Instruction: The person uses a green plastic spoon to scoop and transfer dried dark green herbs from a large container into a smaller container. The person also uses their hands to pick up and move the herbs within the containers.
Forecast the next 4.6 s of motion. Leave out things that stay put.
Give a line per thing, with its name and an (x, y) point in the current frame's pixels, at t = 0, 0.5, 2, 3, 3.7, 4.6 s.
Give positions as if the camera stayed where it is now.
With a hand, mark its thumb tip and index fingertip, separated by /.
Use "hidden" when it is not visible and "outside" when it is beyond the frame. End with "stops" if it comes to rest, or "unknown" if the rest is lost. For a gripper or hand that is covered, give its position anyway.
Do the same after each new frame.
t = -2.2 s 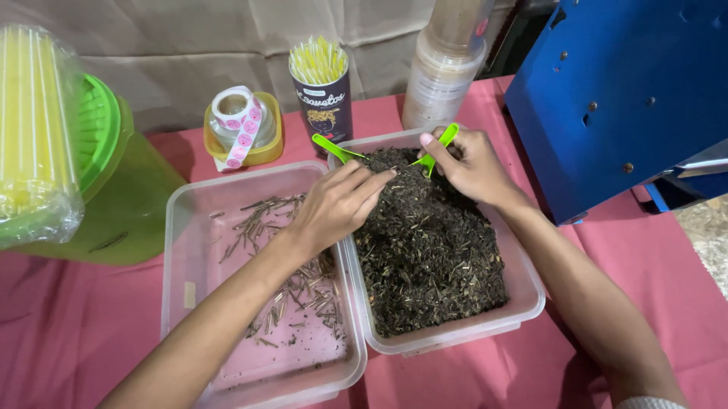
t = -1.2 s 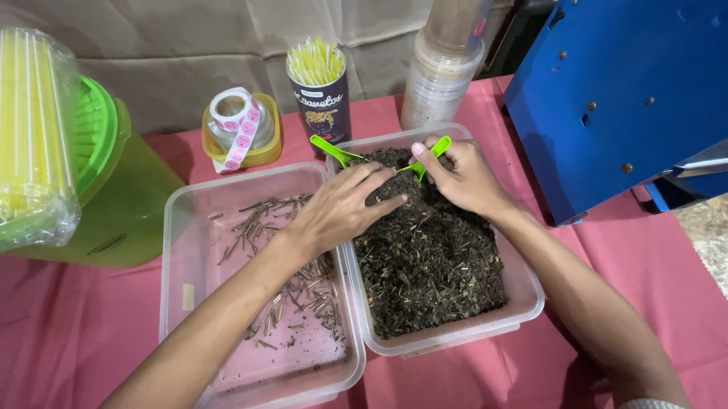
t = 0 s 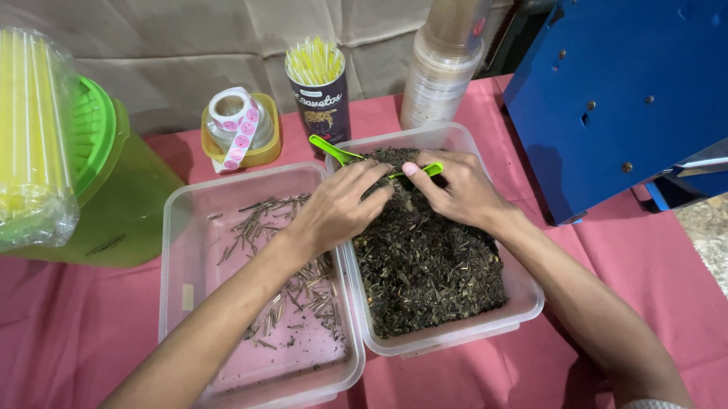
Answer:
green plastic spoon: (411, 174) (415, 164) (445, 286) (436, 270) (434, 269) (432, 196)
left hand: (384, 196)/(389, 191) (380, 196)/(390, 191) (373, 186)/(374, 175) (375, 186)/(375, 183) (357, 171)/(365, 167) (352, 171)/(359, 167)
right hand: (408, 166)/(420, 181) (421, 151)/(428, 166) (464, 287)/(433, 293) (442, 272)/(438, 261) (449, 268)/(433, 266) (439, 198)/(427, 200)

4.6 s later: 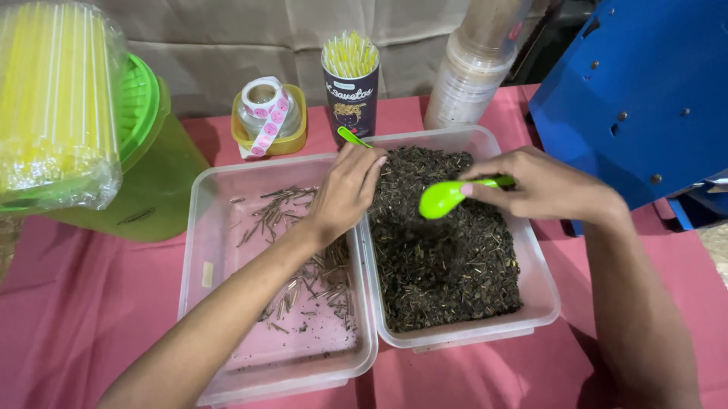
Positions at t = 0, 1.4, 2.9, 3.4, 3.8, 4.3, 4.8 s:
green plastic spoon: (457, 192) (424, 169) (447, 153) (470, 167) (468, 183) (419, 160) (426, 158)
left hand: (379, 164)/(386, 160) (356, 187)/(367, 174) (397, 214)/(391, 201) (382, 196)/(392, 177) (389, 191)/(393, 183) (393, 189)/(396, 184) (389, 177)/(407, 169)
right hand: (465, 194)/(453, 195) (434, 183)/(427, 169) (454, 151)/(453, 148) (489, 175)/(476, 163) (477, 180)/(481, 188) (421, 157)/(427, 160) (432, 152)/(424, 148)

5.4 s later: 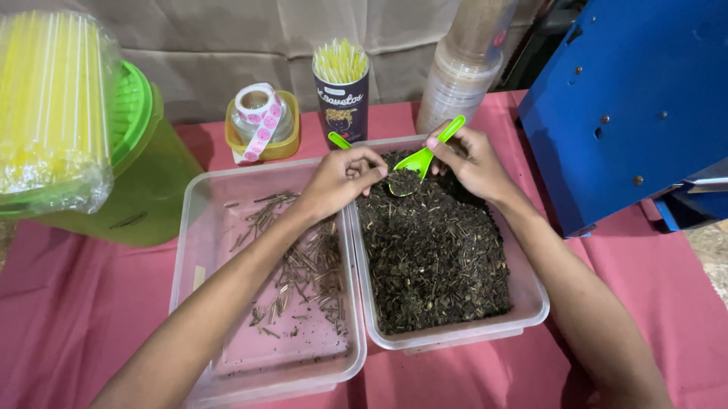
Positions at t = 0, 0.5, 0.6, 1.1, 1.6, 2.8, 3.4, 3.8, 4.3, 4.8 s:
green plastic spoon: (421, 159) (423, 158) (423, 158) (423, 157) (424, 153) (431, 147) (424, 163) (430, 153) (475, 209) (458, 193)
left hand: (380, 176)/(387, 168) (390, 190)/(389, 172) (393, 191)/(391, 175) (389, 191)/(389, 180) (388, 207)/(394, 192) (388, 196)/(389, 194) (388, 197)/(393, 192) (374, 202)/(385, 200) (384, 223)/(383, 213) (396, 227)/(386, 213)
right hand: (432, 144)/(427, 145) (430, 144)/(426, 147) (431, 145)/(426, 147) (434, 144)/(428, 146) (434, 142)/(426, 140) (436, 148)/(430, 140) (424, 160)/(421, 157) (438, 141)/(437, 145) (461, 206)/(476, 211) (450, 182)/(448, 189)

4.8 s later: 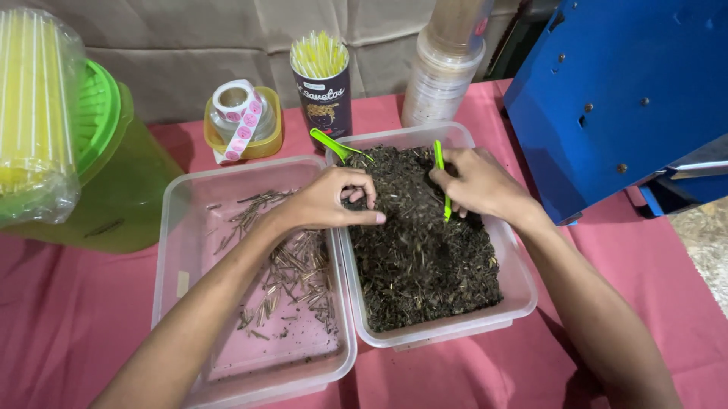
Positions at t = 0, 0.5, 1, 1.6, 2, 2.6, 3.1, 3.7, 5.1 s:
green plastic spoon: (444, 186) (425, 149) (394, 195) (387, 207) (375, 230) (433, 167) (463, 162) (440, 181) (407, 159)
left hand: (382, 223)/(371, 210) (357, 200)/(364, 198) (344, 177)/(354, 184) (349, 175)/(357, 186) (352, 178)/(359, 189) (356, 184)/(361, 195) (370, 195)/(374, 196) (368, 195)/(376, 192) (348, 182)/(358, 169)
right hand: (435, 176)/(433, 182) (435, 147)/(428, 143) (417, 197)/(402, 201) (407, 215)/(390, 207) (394, 231)/(375, 227) (450, 172)/(436, 152) (463, 153)/(479, 151) (441, 159)/(457, 170) (420, 160)/(416, 161)

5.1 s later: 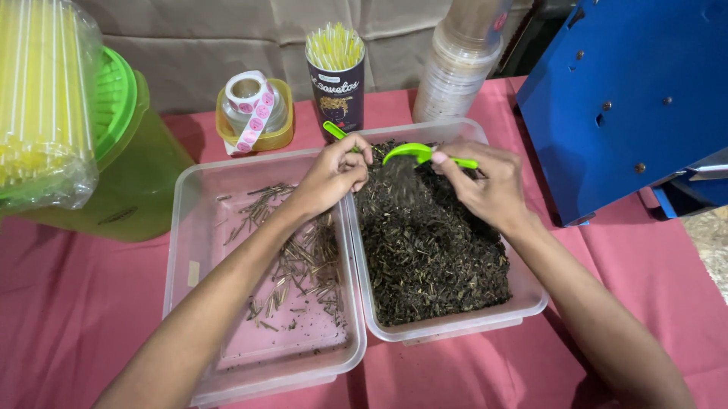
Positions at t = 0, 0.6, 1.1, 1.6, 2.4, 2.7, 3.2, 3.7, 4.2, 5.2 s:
green plastic spoon: (423, 155) (414, 187) (434, 174) (431, 173) (442, 159) (451, 155) (399, 143) (402, 165) (488, 147) (434, 165)
left hand: (362, 176)/(373, 163) (363, 174)/(371, 173) (375, 185)/(389, 171) (386, 193)/(397, 160) (374, 181)/(369, 174) (371, 180)/(370, 172) (356, 165)/(349, 165) (355, 166)/(346, 167) (367, 174)/(354, 176) (385, 172)/(391, 167)
right hand: (436, 156)/(433, 156) (421, 179)/(416, 190) (442, 147)/(441, 174) (439, 149)/(436, 170) (455, 147)/(456, 163) (459, 144)/(461, 159) (410, 145)/(404, 143) (424, 171)/(404, 164) (497, 126)/(510, 140) (425, 148)/(428, 168)

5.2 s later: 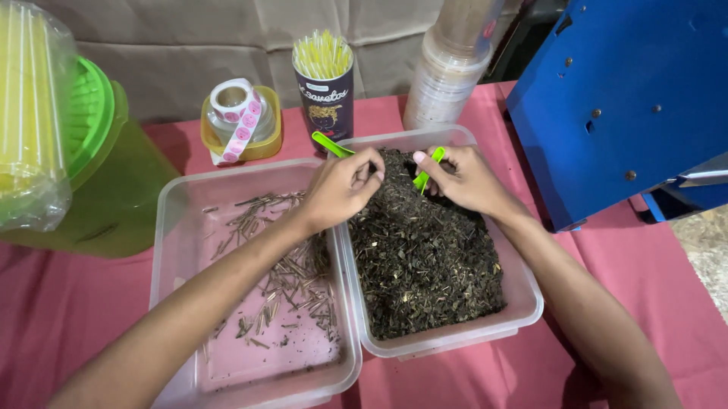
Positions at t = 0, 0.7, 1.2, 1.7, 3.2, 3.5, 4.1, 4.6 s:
green plastic spoon: (425, 175) (425, 174) (425, 174) (432, 178) (445, 161) (443, 166) (430, 175) (426, 176)
left hand: (376, 182)/(382, 177) (372, 212)/(381, 204) (374, 221)/(381, 212) (367, 196)/(374, 196) (375, 192)/(382, 194) (376, 196)/(383, 193) (384, 201)/(391, 194) (383, 206)/(388, 198)
right hand: (416, 158)/(419, 178) (417, 161)/(418, 178) (417, 161)/(419, 179) (426, 159)/(430, 180) (434, 154)/(444, 173) (455, 136)/(442, 160) (434, 147)/(427, 172) (426, 157)/(420, 171)

